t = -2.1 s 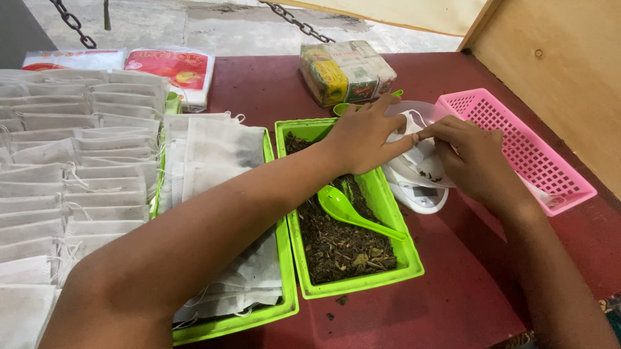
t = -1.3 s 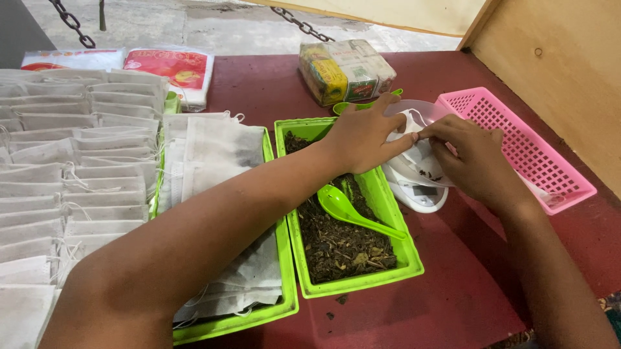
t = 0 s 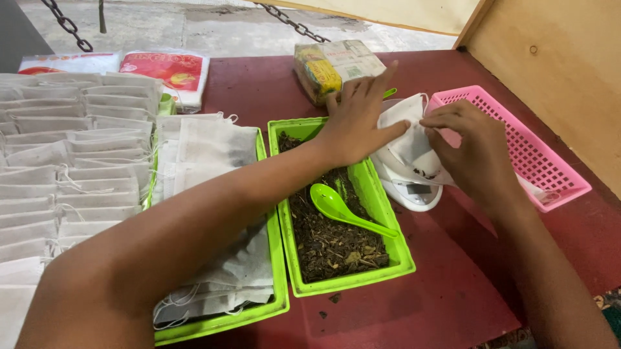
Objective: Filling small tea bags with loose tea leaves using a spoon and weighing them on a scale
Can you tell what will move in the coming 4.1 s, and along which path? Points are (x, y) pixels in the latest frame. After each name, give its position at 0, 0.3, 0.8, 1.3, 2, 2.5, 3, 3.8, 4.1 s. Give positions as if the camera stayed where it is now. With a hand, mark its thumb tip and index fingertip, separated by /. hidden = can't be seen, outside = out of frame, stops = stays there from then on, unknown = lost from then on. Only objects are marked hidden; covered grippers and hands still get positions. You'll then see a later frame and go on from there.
white drawstring tea bag: (408, 131) (428, 106) (343, 193) (205, 166) (182, 155) (202, 151) stops
white drawstring tea bag: hidden hidden hidden hidden hidden hidden hidden (507, 145) (506, 103)
left hand: (410, 124)/(397, 62) (417, 106)/(419, 98) (334, 177)/(341, 182) (204, 160)/(201, 145) (202, 170)/(205, 153) (234, 154)/(237, 129) (496, 135)/(489, 132) (486, 104)/(480, 100) (486, 136)/(474, 96)
right hand: (428, 130)/(420, 122) (453, 112)/(447, 108) (379, 191)/(364, 183) (240, 177)/(228, 169) (226, 134)/(227, 120) (493, 90)/(490, 92) (520, 166)/(522, 179) (549, 125)/(525, 126) (538, 88)/(523, 85)

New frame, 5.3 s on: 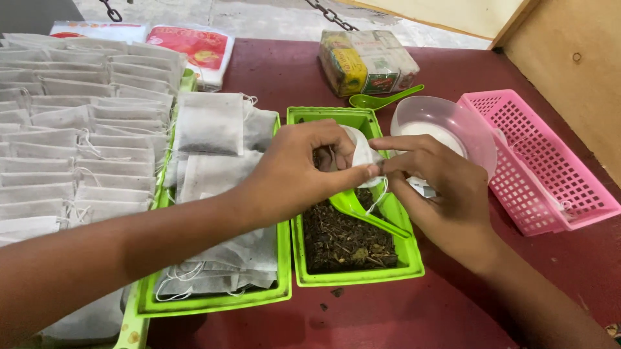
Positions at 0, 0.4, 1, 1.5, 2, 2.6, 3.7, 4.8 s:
white drawstring tea bag: (361, 157) (352, 174) (360, 168) (357, 175) (358, 171) (351, 166) (345, 154) (344, 153)
green plastic spoon: (363, 212) (363, 212) (363, 212) (363, 212) (363, 212) (363, 212) (379, 148) (375, 181)
left hand: (376, 171)/(342, 174) (379, 214)/(393, 131) (352, 204)/(374, 130) (361, 214)/(370, 132) (366, 215)/(373, 126) (357, 196)/(366, 126) (345, 180)/(361, 121) (341, 181)/(356, 109)
right hand: (391, 167)/(380, 172) (369, 186)/(364, 169) (384, 176)/(380, 161) (382, 179)/(379, 165) (385, 170)/(376, 156) (377, 190)/(387, 189) (397, 160)/(389, 143) (393, 164)/(390, 170)

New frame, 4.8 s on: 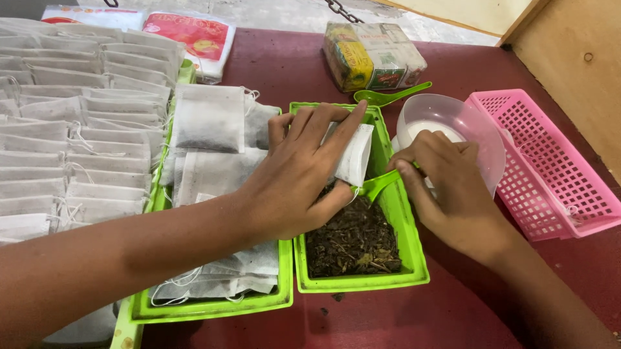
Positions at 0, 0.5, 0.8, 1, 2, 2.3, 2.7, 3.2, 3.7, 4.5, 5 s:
white drawstring tea bag: (349, 154) (349, 154) (348, 154) (347, 156) (351, 179) (354, 174) (350, 141) (358, 141) (375, 157) (380, 168) (385, 185)
green plastic spoon: (380, 183) (391, 171) (392, 173) (402, 171) (390, 167) (384, 166) (458, 115) (368, 178) (357, 194) (354, 187) (354, 187)
left hand: (345, 183)/(363, 108) (345, 182)/(363, 108) (345, 181)/(361, 110) (346, 184)/(362, 116) (366, 198)/(372, 139) (366, 206)/(381, 129) (362, 158)/(369, 128) (357, 123)/(355, 160) (382, 141)/(396, 128) (375, 196)/(385, 176) (374, 170)/(355, 192)
right hand: (400, 166)/(395, 172) (425, 147)/(418, 156) (436, 138)/(419, 151) (449, 132)/(428, 140) (401, 178)/(416, 159) (404, 183)/(428, 182) (502, 138)/(519, 153) (385, 180)/(398, 182) (393, 187)/(404, 173) (420, 175)/(425, 167) (419, 175)/(414, 169)

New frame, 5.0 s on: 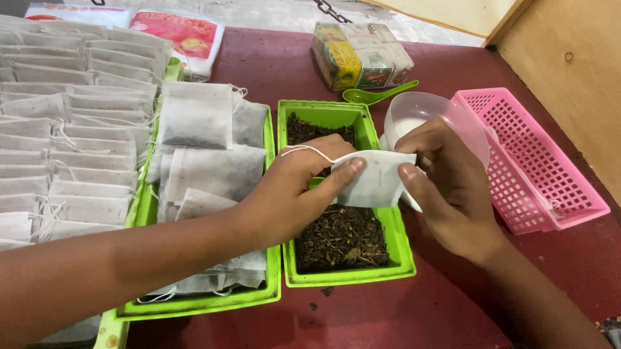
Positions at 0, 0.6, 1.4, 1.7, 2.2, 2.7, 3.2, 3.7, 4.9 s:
white drawstring tea bag: (373, 178) (370, 147) (446, 100) (442, 116) (435, 123) (426, 128) stops
left hand: (362, 163)/(343, 186) (363, 181)/(364, 135) (432, 112)/(408, 118) (428, 124)/(415, 114) (422, 125)/(432, 72) (420, 115)/(419, 84) (417, 126)/(420, 84) stops
right hand: (406, 167)/(401, 162) (374, 182)/(369, 152) (455, 109)/(441, 115) (454, 129)/(465, 128) (462, 116)/(466, 85) (443, 133)/(436, 139) (447, 127)/(440, 127) (449, 128)/(438, 132) (440, 131)/(434, 133)

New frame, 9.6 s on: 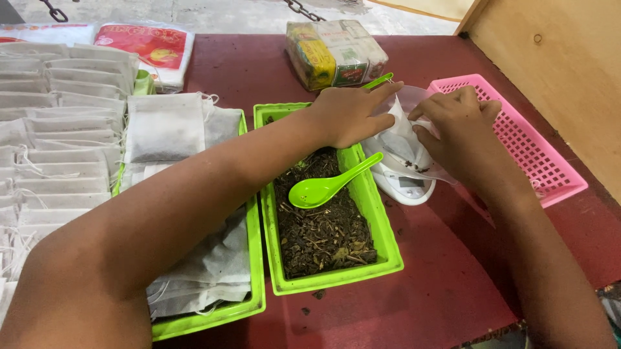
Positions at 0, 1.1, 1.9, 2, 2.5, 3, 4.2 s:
white drawstring tea bag: (405, 136) (430, 84) (117, 174) (106, 171) (106, 172) (142, 165) (163, 160)
left hand: (394, 117)/(402, 81) (422, 91)/(372, 88) (160, 183)/(141, 151) (145, 181)/(128, 141) (152, 191)/(165, 106) (181, 188)/(194, 129) (516, 152)/(500, 141)
right hand: (422, 132)/(411, 124) (445, 91)/(473, 85) (186, 184)/(170, 152) (177, 177)/(148, 151) (190, 165)/(180, 147) (432, 74)/(419, 59) (522, 156)/(524, 155)

